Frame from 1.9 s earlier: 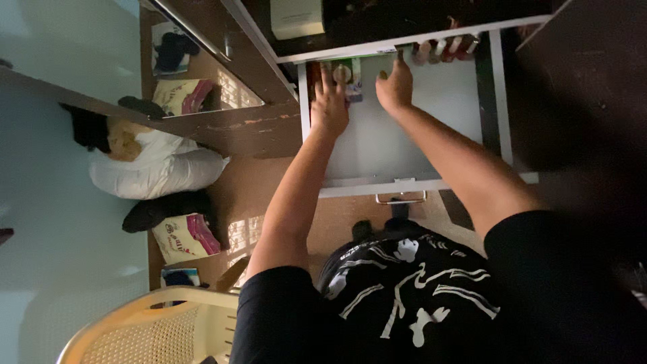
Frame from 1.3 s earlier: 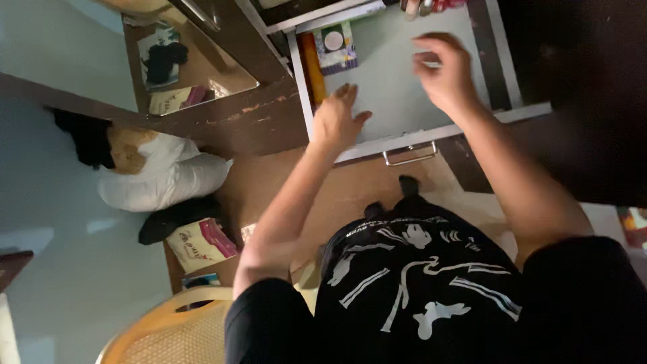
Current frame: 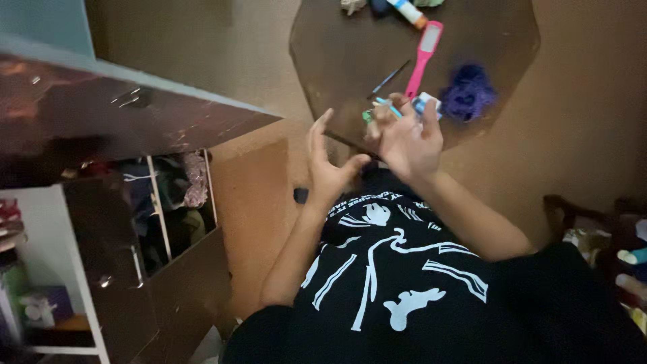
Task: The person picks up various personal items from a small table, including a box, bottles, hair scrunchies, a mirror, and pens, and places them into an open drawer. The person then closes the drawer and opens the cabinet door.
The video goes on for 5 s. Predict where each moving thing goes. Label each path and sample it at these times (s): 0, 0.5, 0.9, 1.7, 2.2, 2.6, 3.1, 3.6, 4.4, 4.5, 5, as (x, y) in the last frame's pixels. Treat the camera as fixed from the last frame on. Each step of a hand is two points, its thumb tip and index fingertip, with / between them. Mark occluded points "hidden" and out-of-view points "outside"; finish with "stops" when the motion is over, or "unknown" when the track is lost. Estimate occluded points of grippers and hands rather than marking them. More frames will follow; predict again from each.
pink foot file: (425, 57) (425, 57) (421, 37) (328, 71) (288, 112) (292, 123) (266, 164) (180, 318) outside outside outside
small blue box: (423, 106) (423, 106) (423, 106) (423, 106) (423, 106) (402, 98) (339, 104) outside outside outside outside
left hand: (368, 157)/(330, 116) (322, 118)/(328, 117) (327, 105)/(330, 106) (331, 97)/(336, 100) (287, 128)/(288, 125) (292, 138)/(292, 135) (286, 175)/(291, 173) (223, 286)/(216, 275) outside outside (170, 344)/(158, 341)
right hand: (436, 104)/(395, 101) (446, 66)/(442, 63) (402, 77)/(413, 69) (350, 104)/(350, 94) (434, 70)/(441, 75) (400, 117)/(406, 99) (358, 109)/(362, 84) (252, 233)/(219, 207) (177, 267)/(140, 254) (159, 276)/(120, 276) (150, 341)/(153, 326)

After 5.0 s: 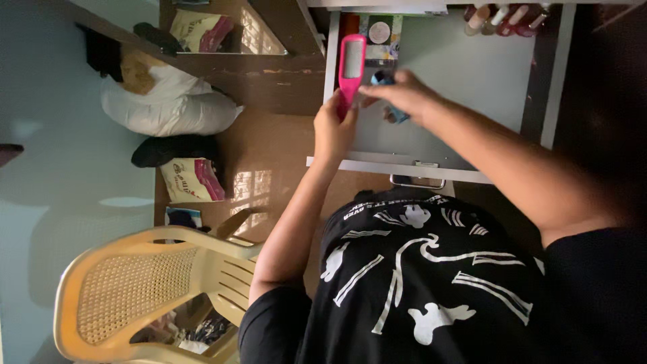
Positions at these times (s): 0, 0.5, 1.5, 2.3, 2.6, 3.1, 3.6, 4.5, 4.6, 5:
pink foot file: (349, 83) (388, 101) (354, 96) (355, 88) stops
small blue box: (389, 96) (408, 93) (371, 88) (361, 94) (361, 82) (384, 59) (415, 41) (422, 25) (422, 23) (425, 17)
orange comb: (350, 25) (347, 40) (352, 25) (355, 31) (353, 31) (356, 36) (362, 34) stops
left hand: (353, 108)/(346, 95) (347, 90)/(350, 81) (348, 58)/(350, 47) (347, 58)/(348, 43) (348, 62)/(352, 49) (348, 67)/(350, 27) (348, 78)/(344, 36) (365, 92)/(370, 56) (363, 90)/(367, 52) (368, 65)/(363, 39)
right hand: (365, 93)/(371, 90) (389, 99)/(393, 95) (352, 90)/(353, 88) (356, 116)/(356, 81) (354, 100)/(355, 61) (382, 68)/(385, 54) (407, 49)/(418, 17) outside outside (414, 16)/outside

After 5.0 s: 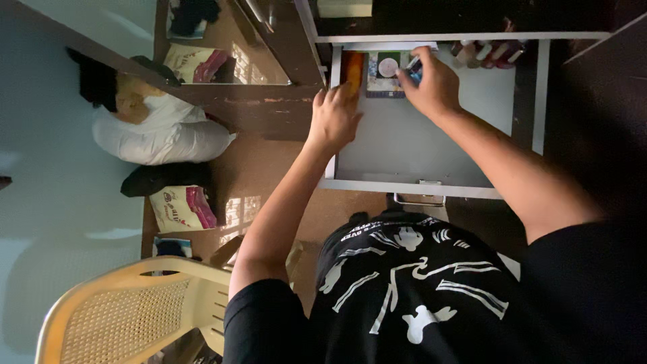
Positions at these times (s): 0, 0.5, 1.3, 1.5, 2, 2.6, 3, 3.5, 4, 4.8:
beige satin scrunchie: hidden hidden hidden hidden hidden outside outside (637, 331) (585, 321) outside
green scrunchie: hidden hidden hidden hidden hidden outside outside outside (634, 350) outside
left hand: (361, 115)/(356, 92) (372, 121)/(370, 80) (385, 128)/(379, 96) (383, 123)/(379, 93) (469, 195)/(481, 172) (563, 351)/(559, 345) (551, 334)/(553, 323) (532, 301)/(525, 291) (523, 292)/(523, 282) (553, 313)/(560, 298)
right hand: (403, 71)/(417, 54) (396, 84)/(408, 77) (413, 60)/(420, 56) (420, 58)/(421, 68) (527, 207)/(539, 196) outside (579, 316)/(589, 317) (560, 308)/(563, 305) (618, 348)/(631, 362) outside

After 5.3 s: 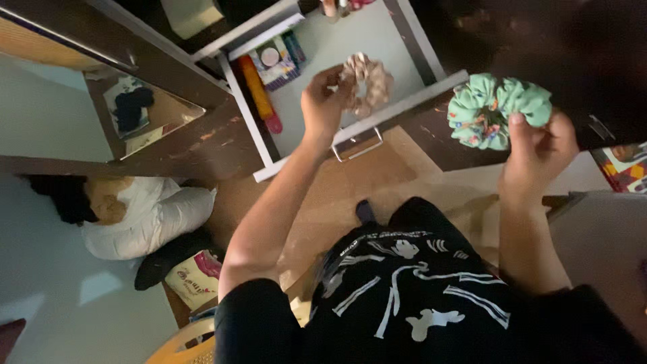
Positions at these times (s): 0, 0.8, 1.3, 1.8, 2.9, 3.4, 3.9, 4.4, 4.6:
beige satin scrunchie: (365, 84) (389, 37) (385, 35) (380, 170) stops
green scrunchie: (497, 111) (442, 66) (392, 83) (392, 87) (396, 207) stops
thin black pen: outside outside outside outside outside (609, 259) (576, 253) (586, 230) (588, 241)
blue and yellow pen-like sticks: (629, 244) (629, 244) (629, 244) (629, 244) (629, 244) (564, 273) (581, 273) (599, 273) (604, 258)
left hand: (345, 83)/(342, 73) (374, 56)/(365, 54) (369, 56)/(363, 56) (366, 57)/(358, 75) (516, 261)/(517, 256) (528, 243)/(523, 238) (512, 244)/(510, 239) (527, 240)/(524, 239) (531, 256)/(529, 252)
right hand: (517, 118)/(524, 117) (455, 72)/(458, 69) (406, 73)/(401, 66) (409, 73)/(404, 74) (555, 298)/(575, 297) (539, 281)/(546, 279) (509, 272)/(510, 272) (570, 277)/(565, 276) (564, 257)/(562, 252)

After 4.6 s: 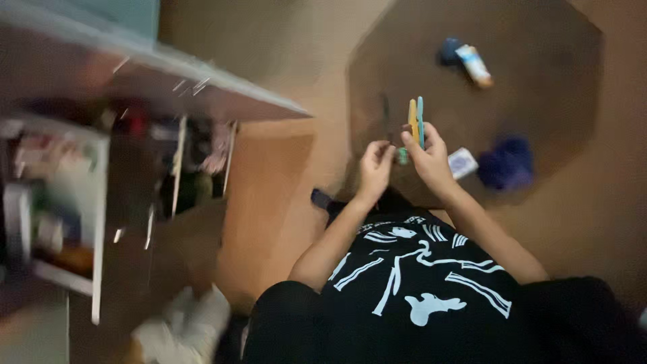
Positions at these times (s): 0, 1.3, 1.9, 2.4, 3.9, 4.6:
thin black pen: (386, 116) (104, 245) (81, 294) (96, 285) (82, 307) (82, 307)
blue and yellow pen-like sticks: (417, 121) (163, 210) (151, 238) (150, 234) (163, 238) (168, 230)
left hand: (392, 149)/(392, 145) (85, 353)/(81, 350) (85, 323)/(96, 314) (83, 281)/(60, 277) (85, 311)/(78, 306) (88, 309)/(86, 305)
right hand: (407, 136)/(407, 130) (136, 193)/(136, 196) (160, 235)/(163, 236) (177, 242)/(181, 236) (180, 234)/(177, 224) (178, 240)/(182, 220)

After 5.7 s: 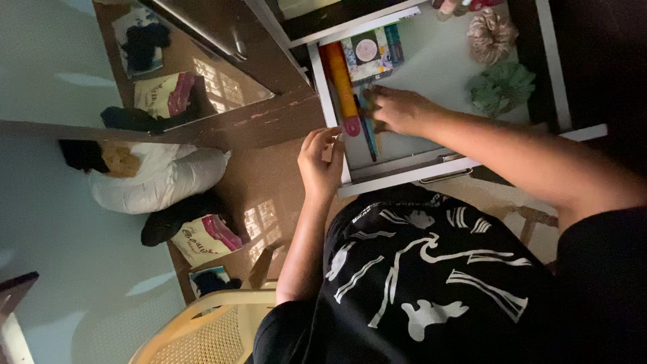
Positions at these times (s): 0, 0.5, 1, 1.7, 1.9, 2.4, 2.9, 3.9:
blue and yellow pen-like sticks: (370, 123) (349, 139) stops
white tube with orange cap: hidden hidden outside outside outside outside outside (533, 328)
left hand: (338, 140)/(339, 129) (372, 144)/(371, 132) (549, 224)/(557, 209) (556, 225)/(552, 220) (561, 208)/(556, 202) (568, 201)/(590, 189) (577, 200)/(567, 190) (435, 264)/(427, 242)
right hand: (374, 137)/(380, 122) (417, 128)/(415, 111) (593, 249)/(607, 239) (596, 260)/(600, 258) (606, 239)/(612, 237) (582, 217)/(602, 213) (609, 230)/(610, 226) (518, 250)/(532, 238)

